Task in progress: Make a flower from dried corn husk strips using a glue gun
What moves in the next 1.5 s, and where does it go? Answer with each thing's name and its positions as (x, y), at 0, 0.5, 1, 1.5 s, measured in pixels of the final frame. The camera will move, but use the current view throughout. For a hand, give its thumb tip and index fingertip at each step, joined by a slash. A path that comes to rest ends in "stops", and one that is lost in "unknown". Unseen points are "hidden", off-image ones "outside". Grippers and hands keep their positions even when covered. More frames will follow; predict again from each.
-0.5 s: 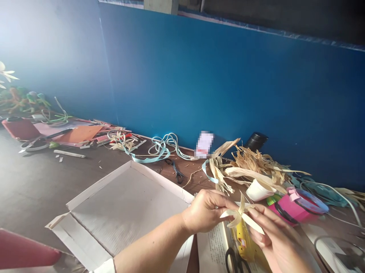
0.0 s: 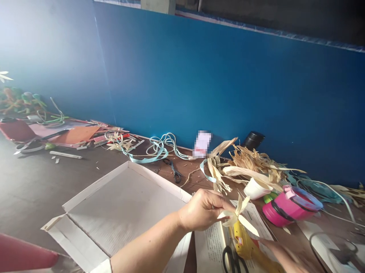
corn husk flower: (238, 215) (241, 228) (242, 228) (244, 225)
left hand: (238, 215)/(241, 218) (238, 224)/(243, 230) (245, 230)/(244, 233) (245, 229)/(243, 223)

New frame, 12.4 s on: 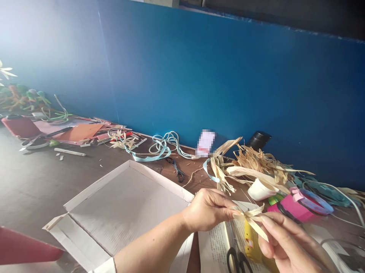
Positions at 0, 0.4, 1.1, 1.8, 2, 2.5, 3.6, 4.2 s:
corn husk flower: (249, 216) (250, 217) (249, 222) (248, 222) (249, 223) (250, 223) (232, 194) (220, 181)
left hand: (245, 217)/(244, 216) (245, 217)/(244, 217) (249, 230)/(248, 227) (249, 231)/(249, 228) (249, 231)/(246, 226) (250, 232)/(248, 227) (234, 196)/(232, 198) (223, 184)/(219, 188)

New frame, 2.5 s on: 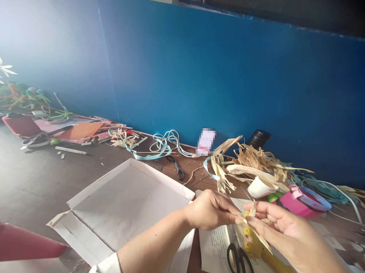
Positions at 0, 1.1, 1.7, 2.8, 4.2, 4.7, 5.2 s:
corn husk flower: (250, 219) (232, 191) (220, 179) (229, 185) (223, 189) stops
left hand: (250, 227)/(248, 223) (234, 193)/(233, 195) (224, 181)/(220, 185) (216, 184)/(224, 181) (216, 182)/(211, 184) (220, 186)/(214, 188) (220, 187)/(214, 188)
right hand: (247, 213)/(241, 207) (256, 205)/(253, 200) (222, 184)/(220, 182) (229, 189)/(228, 190) (222, 195)/(226, 203) (219, 195)/(220, 198) (219, 194)/(219, 196)

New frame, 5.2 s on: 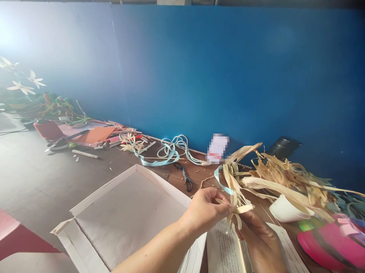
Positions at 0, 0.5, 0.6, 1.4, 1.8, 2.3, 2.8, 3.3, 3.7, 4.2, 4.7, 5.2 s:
corn husk flower: (236, 211) (237, 212) (237, 211) (236, 212) (235, 212) (236, 211) (231, 214) (229, 214) (225, 221) (231, 218) (231, 217) (225, 228)
left hand: (235, 208)/(227, 208) (233, 211)/(228, 209) (233, 211)/(228, 209) (234, 213)/(232, 214) (234, 215)/(231, 215) (240, 208)/(228, 202) (243, 216)/(229, 213) (237, 212)/(226, 206) (231, 216)/(220, 212) (232, 221)/(228, 213) (231, 221)/(229, 216) (234, 222)/(226, 218)
right hand: (234, 216)/(233, 218) (233, 217)/(232, 216) (233, 217)/(232, 216) (233, 218)/(234, 220) (235, 216)/(233, 220) (235, 214)/(233, 215) (230, 219)/(225, 217) (231, 219)/(227, 215) (227, 223)/(224, 219) (230, 224)/(226, 218) (231, 221)/(227, 218) (225, 227)/(220, 225)

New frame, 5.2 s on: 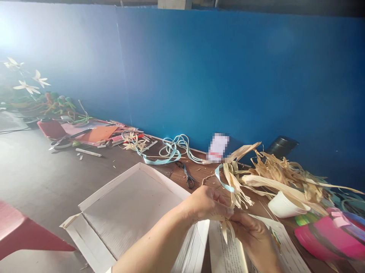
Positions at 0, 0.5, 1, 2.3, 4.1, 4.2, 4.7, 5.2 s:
corn husk flower: (227, 221) (231, 214) (237, 206) (247, 204) (245, 203) (244, 203) (242, 204) (237, 205)
left hand: (236, 215)/(228, 212) (237, 202)/(225, 203) (229, 184)/(219, 194) (261, 225)/(249, 225) (238, 193)/(232, 203) (231, 184)/(231, 199) (240, 200)/(231, 209) (228, 193)/(220, 198)
right hand: (227, 221)/(222, 219) (230, 217)/(226, 213) (236, 213)/(234, 207) (248, 206)/(247, 207) (242, 205)/(240, 207) (241, 204)/(240, 208) (238, 209)/(239, 213) (232, 211)/(232, 208)

